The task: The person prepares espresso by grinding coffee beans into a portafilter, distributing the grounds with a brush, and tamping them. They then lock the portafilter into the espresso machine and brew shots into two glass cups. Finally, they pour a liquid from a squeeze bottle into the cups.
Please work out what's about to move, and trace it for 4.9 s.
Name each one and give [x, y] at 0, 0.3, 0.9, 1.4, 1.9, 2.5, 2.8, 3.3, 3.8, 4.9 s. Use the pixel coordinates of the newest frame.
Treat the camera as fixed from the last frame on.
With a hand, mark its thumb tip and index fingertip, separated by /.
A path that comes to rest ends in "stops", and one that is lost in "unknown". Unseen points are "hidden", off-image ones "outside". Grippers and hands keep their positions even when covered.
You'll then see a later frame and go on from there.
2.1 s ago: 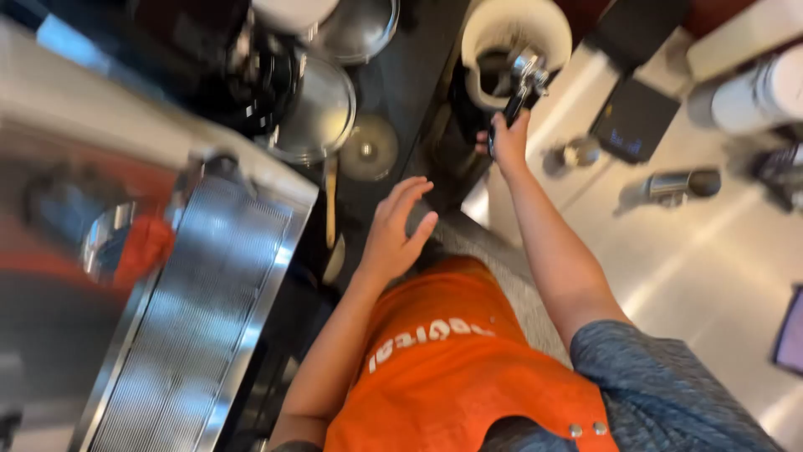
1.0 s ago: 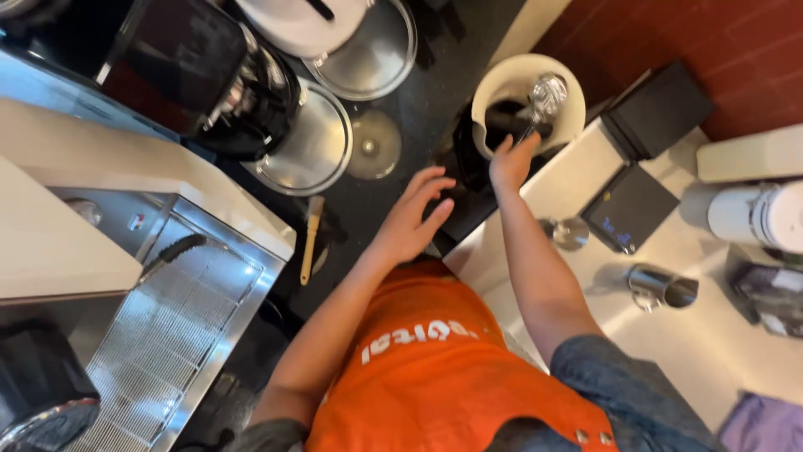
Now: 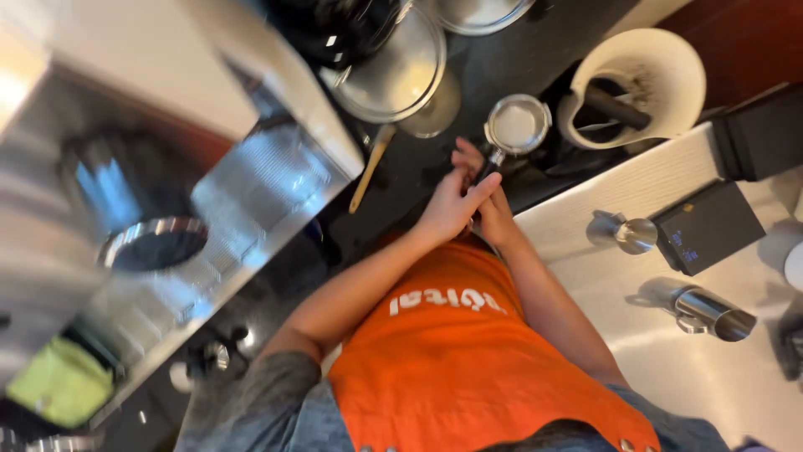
steel portafilter with black handle: [507, 141] [394, 184] [370, 133] [518, 99] [622, 96] [613, 83] [602, 97] [608, 89] [633, 60] outside
wooden-handled brush: [373, 166] [373, 166] [500, 164] [642, 163] [691, 118] [666, 144] [655, 149] [693, 127] [727, 132] outside
left hand: [487, 181]/[482, 180] [399, 225]/[384, 218] [381, 188]/[368, 176] [497, 146]/[486, 132] [577, 129]/[581, 102] [566, 112]/[576, 83] [565, 118]/[574, 88] [569, 111]/[571, 94] [586, 96]/[598, 76] [516, 45]/[506, 52]
right hand: [474, 186]/[457, 167] [424, 210]/[420, 218] [413, 171]/[413, 161] [636, 164]/[646, 136] [696, 109]/[691, 115] [651, 132]/[649, 132] [667, 130]/[661, 140] [707, 103]/[705, 117] [701, 123]/[705, 130] outside

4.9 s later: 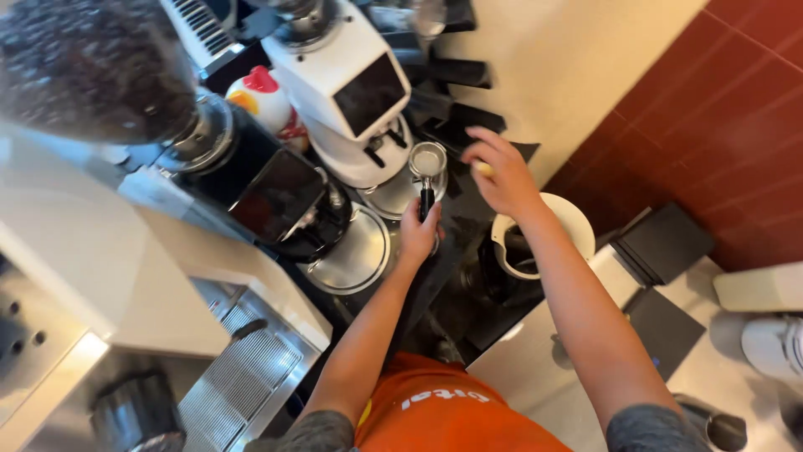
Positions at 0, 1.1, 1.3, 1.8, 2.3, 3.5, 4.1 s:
steel portafilter with black handle: [427, 176] [400, 143] [400, 145] [431, 144] stops
steel portafilter with black handle: hidden hidden hidden hidden hidden outside [274, 417]
wooden-handled brush: [481, 166] [505, 179] [505, 204] [482, 228] [368, 231] hidden hidden
left hand: [439, 204]/[435, 208] [414, 157]/[415, 162] [415, 158]/[415, 161] [397, 211]/[390, 196] [354, 371]/[353, 362] outside outside
right hand: [474, 167]/[470, 161] [483, 159]/[476, 158] [496, 186]/[487, 187] [482, 216]/[471, 225] [354, 286]/[341, 261] outside outside

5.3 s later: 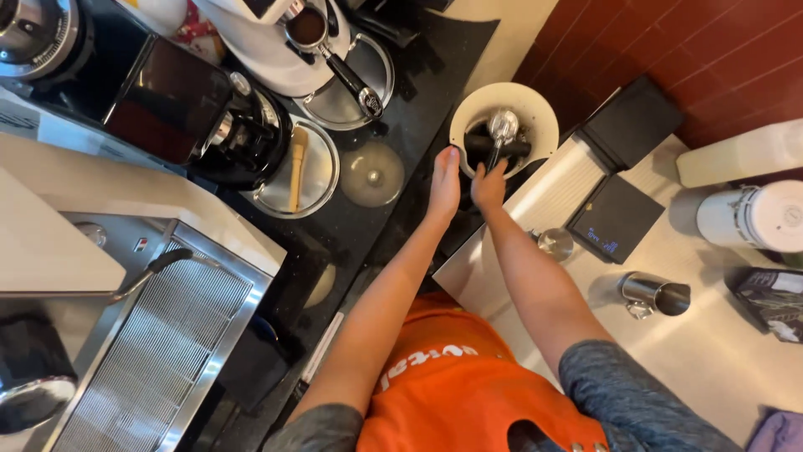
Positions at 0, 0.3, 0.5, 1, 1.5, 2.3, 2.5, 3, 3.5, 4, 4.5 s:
steel portafilter with black handle: [499, 137] [504, 118] [510, 110] [519, 126] [513, 131] [423, 168] [322, 189] [212, 247] [360, 162] [449, 128] [453, 133]
wooden-handled brush: [296, 169] [296, 169] [296, 169] [296, 169] [296, 169] [296, 169] [296, 169] [254, 135] [488, 143] [523, 139] [510, 145]
left hand: [450, 150]/[452, 145] [458, 145]/[460, 142] [459, 146]/[462, 143] [453, 135]/[458, 135] [448, 136]/[460, 138] [395, 215]/[412, 234] [341, 242]/[357, 253] [261, 286]/[256, 275] [362, 208]/[352, 205] [436, 166]/[425, 152] [431, 167]/[422, 151]
right hand: [479, 158]/[501, 152] [478, 154]/[501, 146] [485, 150]/[511, 142] [488, 152]/[513, 146] [483, 154]/[508, 147] [394, 226]/[381, 205] [344, 237]/[336, 232] [266, 190]/[253, 178] [499, 107]/[484, 134] [532, 134]/[528, 139] [502, 144]/[500, 142]

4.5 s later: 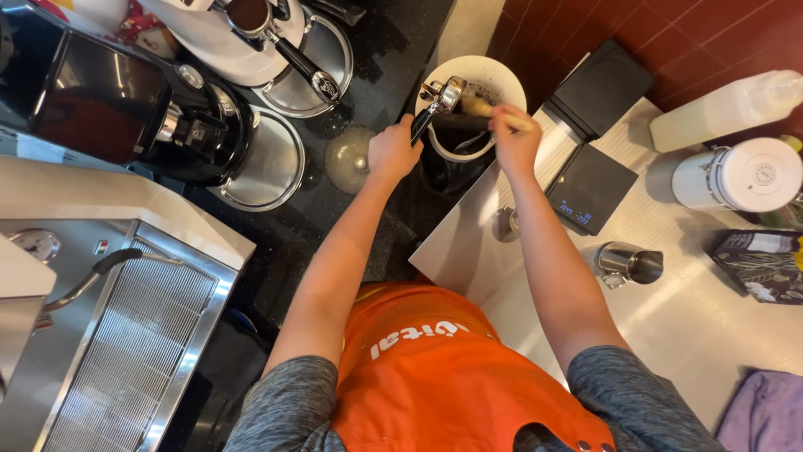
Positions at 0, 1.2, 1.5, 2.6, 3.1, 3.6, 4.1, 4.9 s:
steel portafilter with black handle: [439, 104] [448, 109] [443, 107] [436, 104] [436, 105] [433, 109] [431, 108] [441, 124]
wooden-handled brush: [497, 114] [500, 84] [492, 78] [488, 120] [512, 113] [477, 127] [479, 129] [488, 96]
left hand: [419, 141]/[409, 125] [434, 149]/[429, 144] [419, 144]/[412, 136] [410, 137]/[401, 122] [416, 146]/[413, 143] [408, 144]/[398, 137] [408, 140]/[395, 133] [431, 165]/[432, 160]
right hand: [489, 112]/[488, 111] [491, 73]/[499, 82] [477, 72]/[484, 76] [478, 117]/[481, 117] [514, 106]/[512, 105] [472, 122]/[475, 124] [479, 123]/[481, 121] [465, 96]/[474, 97]

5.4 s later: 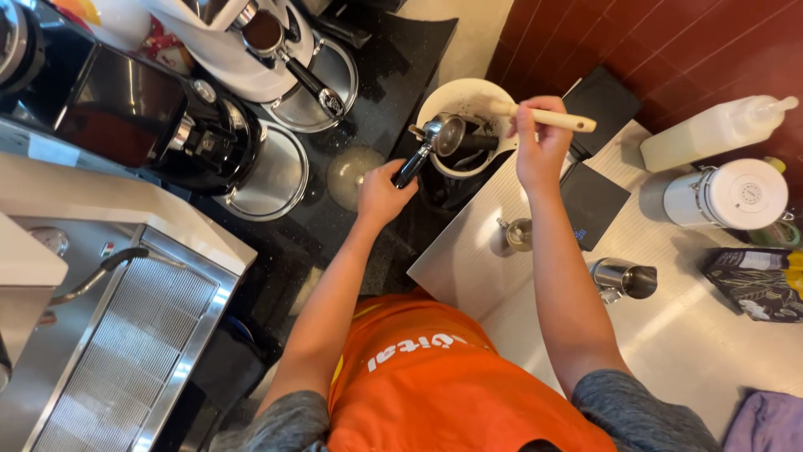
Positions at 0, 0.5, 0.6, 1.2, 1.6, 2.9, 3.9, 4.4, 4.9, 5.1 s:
steel portafilter with black handle: [282, 55] [282, 55] [282, 55] [282, 55] [282, 55] [282, 55] [257, 21] [272, 22] stops
steel portafilter with black handle: [434, 142] [413, 137] [422, 140] [408, 131] [401, 134] [375, 167] [305, 179] [288, 133] [284, 115] [286, 117]
wooden-handled brush: [542, 117] [546, 110] [488, 125] [487, 144] [465, 154] [454, 143] [331, 159] stops
left hand: [415, 174]/[408, 159] [420, 177]/[419, 171] [418, 176]/[418, 169] [387, 170]/[380, 151] [402, 182]/[405, 177] [381, 203]/[376, 196] [327, 214]/[331, 214] [311, 168]/[314, 168] [307, 150]/[311, 153] [310, 152]/[313, 154]
right hand: [521, 107]/[524, 109] [540, 98]/[537, 102] [461, 126]/[470, 123] [461, 136]/[465, 133] [464, 141]/[466, 136] [434, 145]/[433, 142] [323, 63]/[322, 70] [322, 61]/[323, 64] [308, 26]/outside outside

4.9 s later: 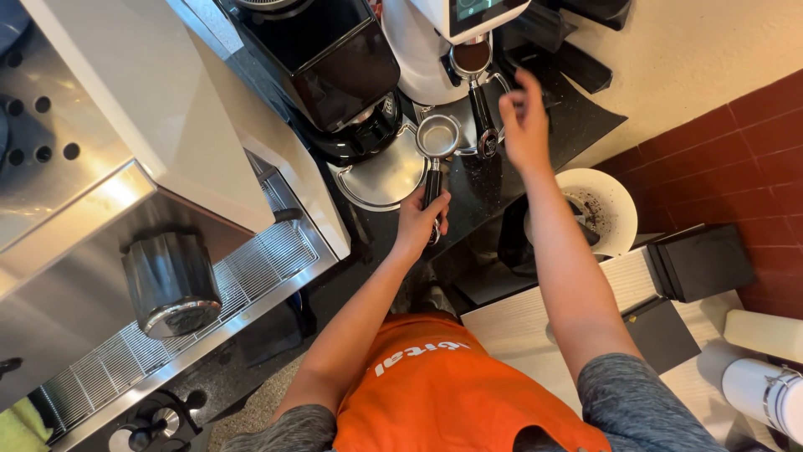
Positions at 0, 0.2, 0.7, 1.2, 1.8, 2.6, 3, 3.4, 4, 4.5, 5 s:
steel portafilter with black handle: [474, 80] [474, 80] [474, 80] [485, 101] [551, 166] [553, 167] [566, 181] [538, 245] [384, 443] outside outside
steel portafilter with black handle: [435, 153] [435, 156] [436, 149] [443, 133] [480, 92] [482, 87] [482, 87] [482, 87] [482, 87] hidden hidden
left hand: [446, 194]/[446, 197] [447, 196]/[446, 198] [448, 187]/[446, 195] [452, 169]/[453, 181] [490, 120]/[491, 137] [483, 145]/[476, 132] [529, 211]/[543, 222] [499, 273]/[486, 281] [347, 449]/[345, 432] outside outside
right hand: [500, 101]/[518, 72] [498, 55]/outside [499, 86]/[504, 89] [476, 129]/[478, 140] [534, 191]/[534, 208] [542, 200]/[530, 196] [541, 214]/[527, 207] [602, 241]/[563, 252] [506, 400]/[370, 410] [301, 421]/[264, 406] outside

